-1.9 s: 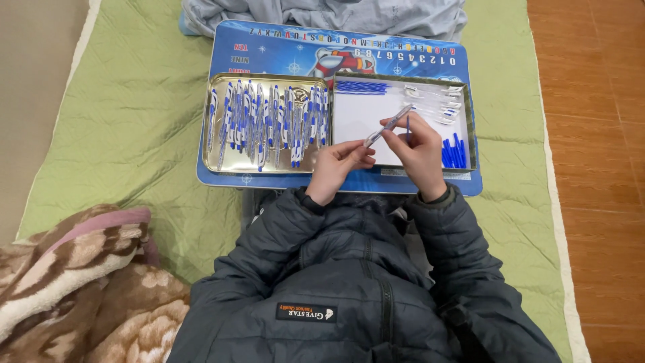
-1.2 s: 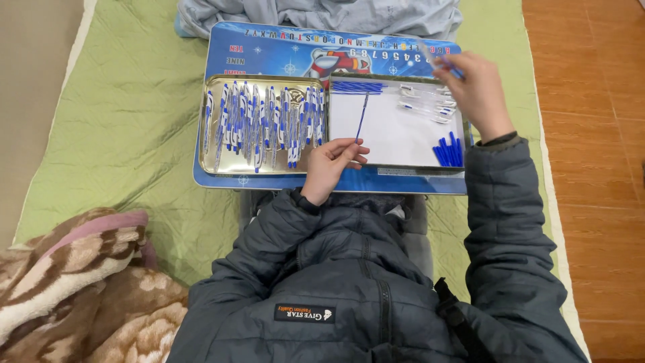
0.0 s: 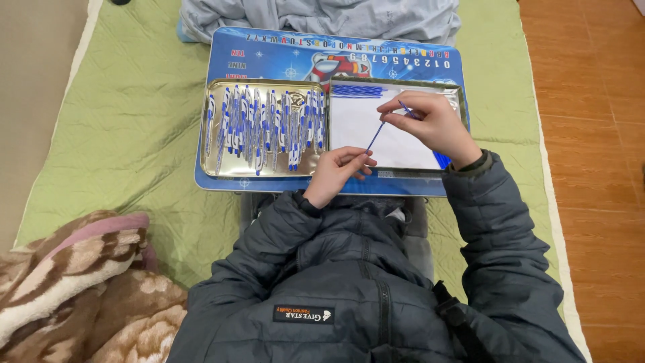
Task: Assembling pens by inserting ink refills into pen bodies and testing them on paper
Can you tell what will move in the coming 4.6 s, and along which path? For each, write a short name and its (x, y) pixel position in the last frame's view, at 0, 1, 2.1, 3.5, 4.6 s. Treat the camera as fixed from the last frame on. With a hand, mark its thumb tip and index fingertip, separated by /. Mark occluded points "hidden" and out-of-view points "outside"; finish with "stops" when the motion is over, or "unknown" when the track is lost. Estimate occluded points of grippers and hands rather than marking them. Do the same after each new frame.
blue ink refill: (376, 135) (353, 125) (341, 90) hidden hidden
blue ink refill: (406, 108) (374, 122) hidden (367, 118) (379, 141)
clear pen barrel: hidden hidden hidden (252, 128) (327, 139)
left hand: (367, 158)/(372, 152) (361, 151)/(366, 143) (370, 164)/(382, 170) (256, 130)/(260, 112) (327, 141)/(332, 135)
right hand: (387, 116)/(379, 109) (357, 131)/(353, 125) (352, 95)/(356, 91) (359, 122)/(356, 118) (370, 134)/(351, 137)

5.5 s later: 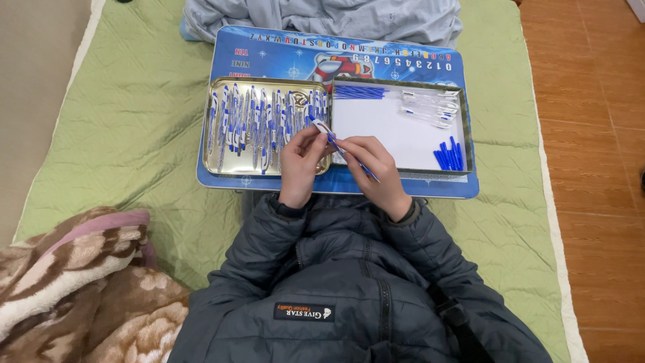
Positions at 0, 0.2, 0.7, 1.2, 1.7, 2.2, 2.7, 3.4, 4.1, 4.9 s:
blue ink refill: (359, 164) (359, 165) (377, 152) (377, 153) (381, 143) (411, 143) (509, 54) (423, 120) (424, 134) (383, 168)
clear pen barrel: (326, 132) (326, 133) (337, 153) (335, 153) (342, 156) (349, 160) (345, 154) stops
blue pen plunger: (310, 119) (310, 120) (337, 141) (332, 135) (354, 143) (373, 141) (474, 62) (427, 126) (436, 158) (434, 159)
left hand: (322, 136)/(325, 128) (322, 137)/(324, 128) (340, 152)/(339, 142) (337, 148)/(338, 141) (351, 156)/(341, 151) (360, 164)/(352, 154) (352, 157)/(349, 154) (351, 156)/(352, 151) (349, 154)/(354, 154) (338, 146)/(343, 137)
right hand: (347, 152)/(337, 140) (346, 152)/(336, 141) (360, 147)/(346, 146) (362, 148)/(350, 147) (369, 144)/(358, 136) (384, 136)/(380, 131) (475, 59)/(475, 58) (426, 132)/(422, 121) (425, 151)/(429, 148) (369, 172)/(363, 167)

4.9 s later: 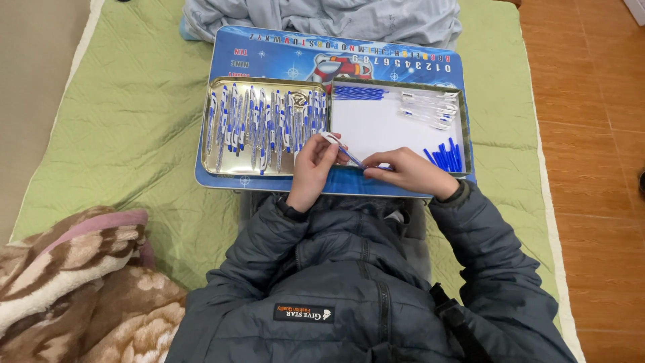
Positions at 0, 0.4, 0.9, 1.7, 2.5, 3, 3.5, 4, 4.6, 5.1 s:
blue ink refill: (381, 167) (389, 155) (393, 146) (438, 131) (505, 101) (469, 99) (417, 112) (364, 130) (386, 104) (347, 90)
clear pen barrel: (344, 150) (357, 149) (363, 145) (381, 139) (472, 79) (448, 89) (423, 119) hidden hidden hidden
blue ink refill: (349, 155) (357, 149) (363, 145) (376, 142) (372, 145) (368, 140) (359, 129) (351, 123) (376, 98) (348, 94)
left hand: (336, 145)/(340, 137) (328, 142)/(341, 138) (329, 141)/(343, 140) (345, 150)/(353, 167) (363, 169)/(371, 170) (360, 165)/(368, 166) (354, 160)/(362, 161) (349, 153)/(358, 155) (351, 156)/(363, 155) (352, 157)/(365, 162)
right hand: (367, 172)/(360, 167) (375, 161)/(367, 153) (385, 151)/(378, 142) (399, 138)/(393, 130) (455, 82)/(444, 81) (421, 89)/(416, 89) (413, 125)/(418, 124) (362, 140)/(366, 138) (375, 109)/(375, 106) (360, 100)/(362, 93)

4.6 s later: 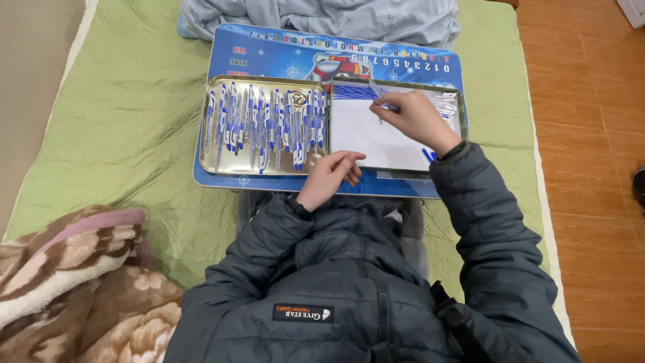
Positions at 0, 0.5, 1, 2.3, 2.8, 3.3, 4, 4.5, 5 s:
blue ink refill: (385, 106) (346, 91) (394, 109) (418, 99) hidden hidden hidden hidden (377, 114)
blue ink refill: (376, 100) (347, 95) (360, 111) stops
left hand: (351, 157)/(362, 157) (351, 158)/(364, 163) (349, 158)/(362, 163) (350, 160)/(363, 165) (351, 160)/(364, 165) (350, 160)/(364, 165) (350, 159)/(363, 165) (292, 118)/(294, 112) (280, 129)/(272, 117)
right hand: (374, 111)/(374, 107) (359, 101)/(361, 94) (397, 121)/(392, 110) (419, 112)/(418, 103) (425, 99)/(424, 91) (424, 100)/(423, 90) (426, 98)/(427, 87) (420, 103)/(422, 95) (380, 124)/(378, 118)

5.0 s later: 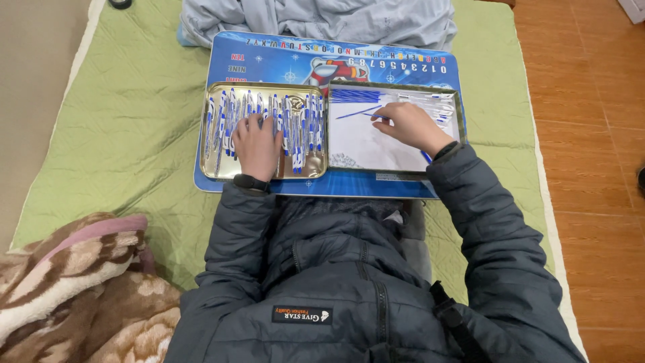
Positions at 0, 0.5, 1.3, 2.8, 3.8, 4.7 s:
blue ink refill: (375, 116) (377, 109) (350, 111) (398, 138) (382, 148) (372, 161)
blue ink refill: (358, 112) (355, 111) (354, 98) hidden hidden hidden
clear pen barrel: hidden hidden (255, 127) (345, 156) (335, 144) (338, 144)
left hand: (278, 133)/(271, 121) (271, 132)/(267, 123) (270, 136)/(262, 138) (348, 163)/(350, 149) (339, 149)/(342, 146) (335, 147)/(335, 135)
right hand: (378, 125)/(375, 120) (376, 115)/(375, 112) (354, 114)/(351, 106) (373, 140)/(368, 136) (379, 142)/(358, 145) (352, 151)/(345, 143)

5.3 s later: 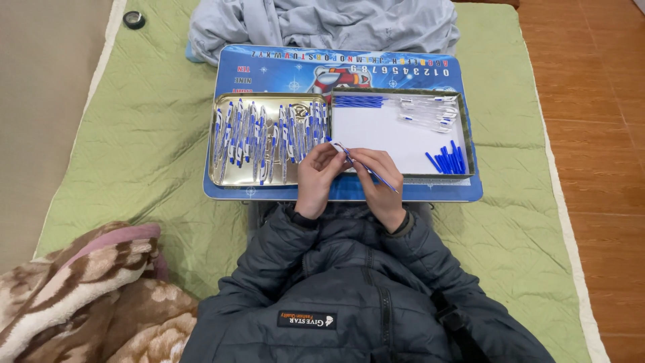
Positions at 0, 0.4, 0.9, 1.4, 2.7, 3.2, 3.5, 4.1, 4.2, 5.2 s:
blue ink refill: (373, 172) (380, 170) (404, 155) (387, 162) (444, 128) (450, 140) (452, 143) (397, 183) (396, 183) (434, 136)
clear pen barrel: (341, 150) (347, 157) (359, 166) (357, 169) (358, 163) (355, 160) (352, 160) (356, 164) (355, 163) (394, 121)
blue pen plunger: (329, 140) (336, 145) (353, 159) (363, 158) (435, 128) (447, 153) (446, 155) hidden hidden hidden
blue ink refill: hidden hidden hidden hidden hidden hidden hidden (362, 170) (361, 169) (374, 155)
left hand: (341, 154)/(338, 144) (349, 161)/(343, 145) (361, 174)/(356, 164) (364, 174)/(352, 171) (355, 171)/(362, 157) (352, 163)/(358, 153) (354, 164)/(353, 152) (349, 158)/(341, 143) (345, 157)/(337, 141) (367, 173)/(369, 168)
right hand: (354, 160)/(348, 152) (360, 162)/(354, 156) (387, 154)/(367, 155) (366, 158)/(359, 154) (434, 134)/(434, 127) (446, 158)/(447, 154) (450, 164)/(450, 158) (382, 188)/(373, 179) (382, 189)/(374, 178) (388, 129)/(390, 122)

